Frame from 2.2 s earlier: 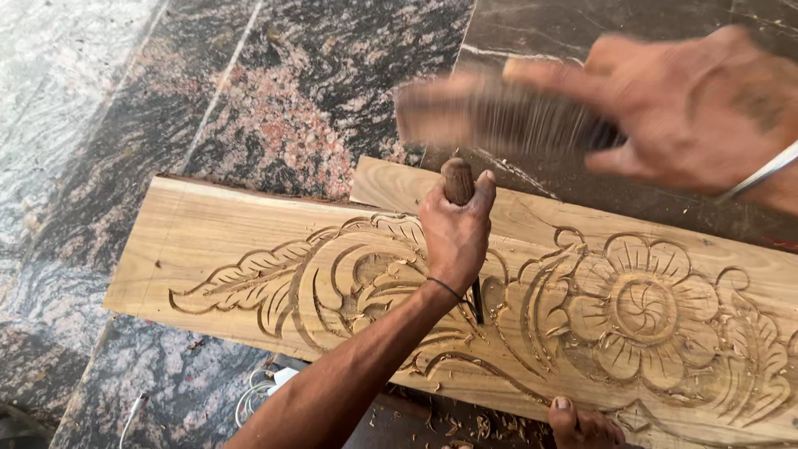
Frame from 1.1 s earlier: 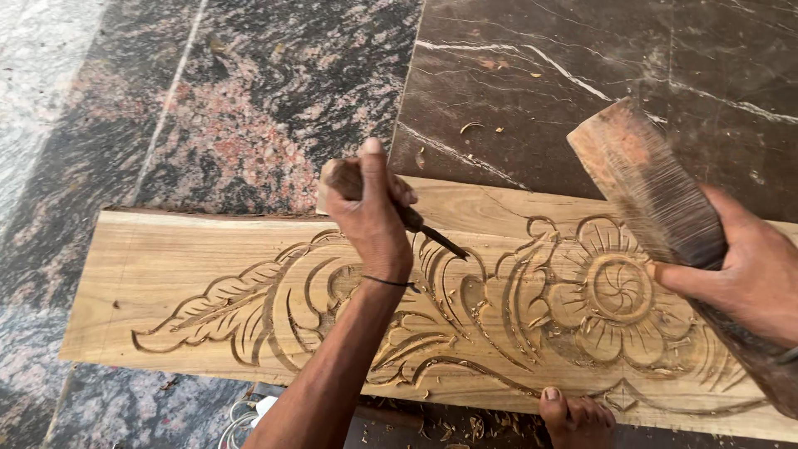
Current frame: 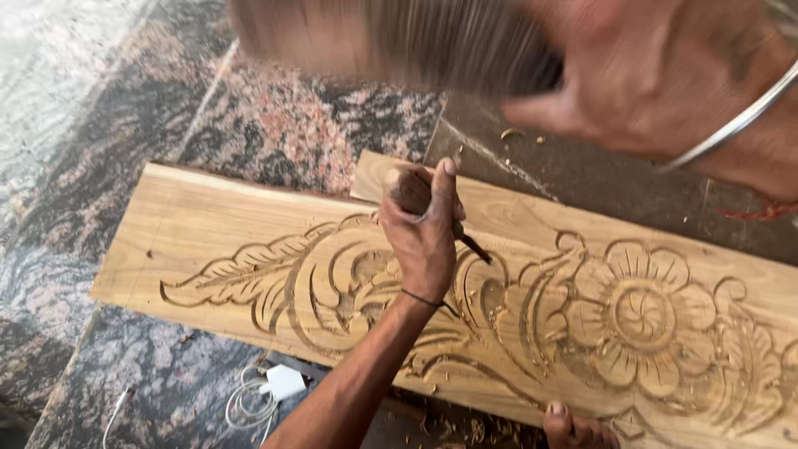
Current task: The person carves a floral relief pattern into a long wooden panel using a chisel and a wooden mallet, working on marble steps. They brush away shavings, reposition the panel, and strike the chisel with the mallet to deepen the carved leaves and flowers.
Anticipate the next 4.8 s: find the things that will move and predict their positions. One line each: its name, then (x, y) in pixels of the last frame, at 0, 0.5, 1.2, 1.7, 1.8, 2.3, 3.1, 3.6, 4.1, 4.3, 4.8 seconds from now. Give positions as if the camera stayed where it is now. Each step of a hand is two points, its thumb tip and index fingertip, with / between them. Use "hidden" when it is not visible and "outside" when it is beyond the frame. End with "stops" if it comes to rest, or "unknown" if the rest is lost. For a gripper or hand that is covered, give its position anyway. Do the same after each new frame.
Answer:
wooden-handled chisel: (439, 217) (439, 204) (455, 193) (469, 182) (472, 183) (492, 173) (528, 180) (562, 198) (635, 239) (671, 276) (688, 317)
wooden block mallet: (399, 40) (401, 41) (467, 87) (585, 37) (504, 73) (640, 35) (707, 58) (737, 117) (767, 438) (789, 432) outside
left hand: (446, 163)/(444, 183) (436, 146)/(427, 162) (462, 130)/(454, 149) (482, 123)/(469, 138) (490, 123)/(476, 135) (519, 124)/(509, 132) (570, 137)/(554, 144) (628, 171)/(600, 168) (690, 248)/(678, 231) (711, 300)/(700, 276) (701, 348)/(687, 333)
right hand: (560, 397)/(566, 410) (554, 408)/(560, 413) (551, 408)/(558, 415) (552, 410)/(557, 413) (551, 409)/(557, 414) (555, 412)/(558, 418) (553, 414)/(558, 419) (551, 404)/(561, 403) (665, 363)/(688, 342) (564, 413)/(577, 392) (539, 438)/(549, 418)

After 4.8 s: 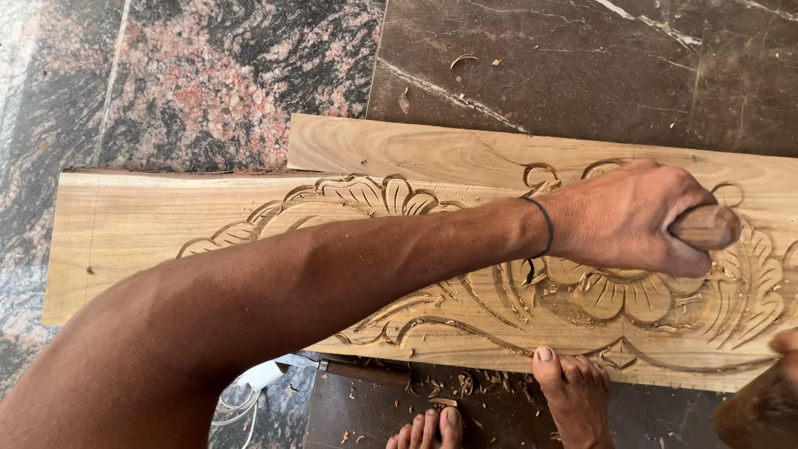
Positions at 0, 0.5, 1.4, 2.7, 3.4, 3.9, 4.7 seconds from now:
wooden-handled chisel: (673, 234) (671, 262) (653, 194) (594, 100) (548, 97) (506, 121) (475, 138)
wooden block mallet: (761, 412) (756, 308) (748, 126) outside outside outside (556, 15)
left hand: (688, 266)/(674, 252) (684, 292)/(686, 264) (681, 206)/(663, 196) (643, 90)/(620, 87) (594, 66)/(580, 67) (565, 62)/(553, 52) (540, 64)/(514, 80)
right hand: (541, 370)/(547, 352) (542, 370)/(545, 351) (540, 378)/(542, 361) (552, 359)/(558, 365) (558, 346)/(561, 358) (585, 146)/(590, 129) (617, 85)/outside

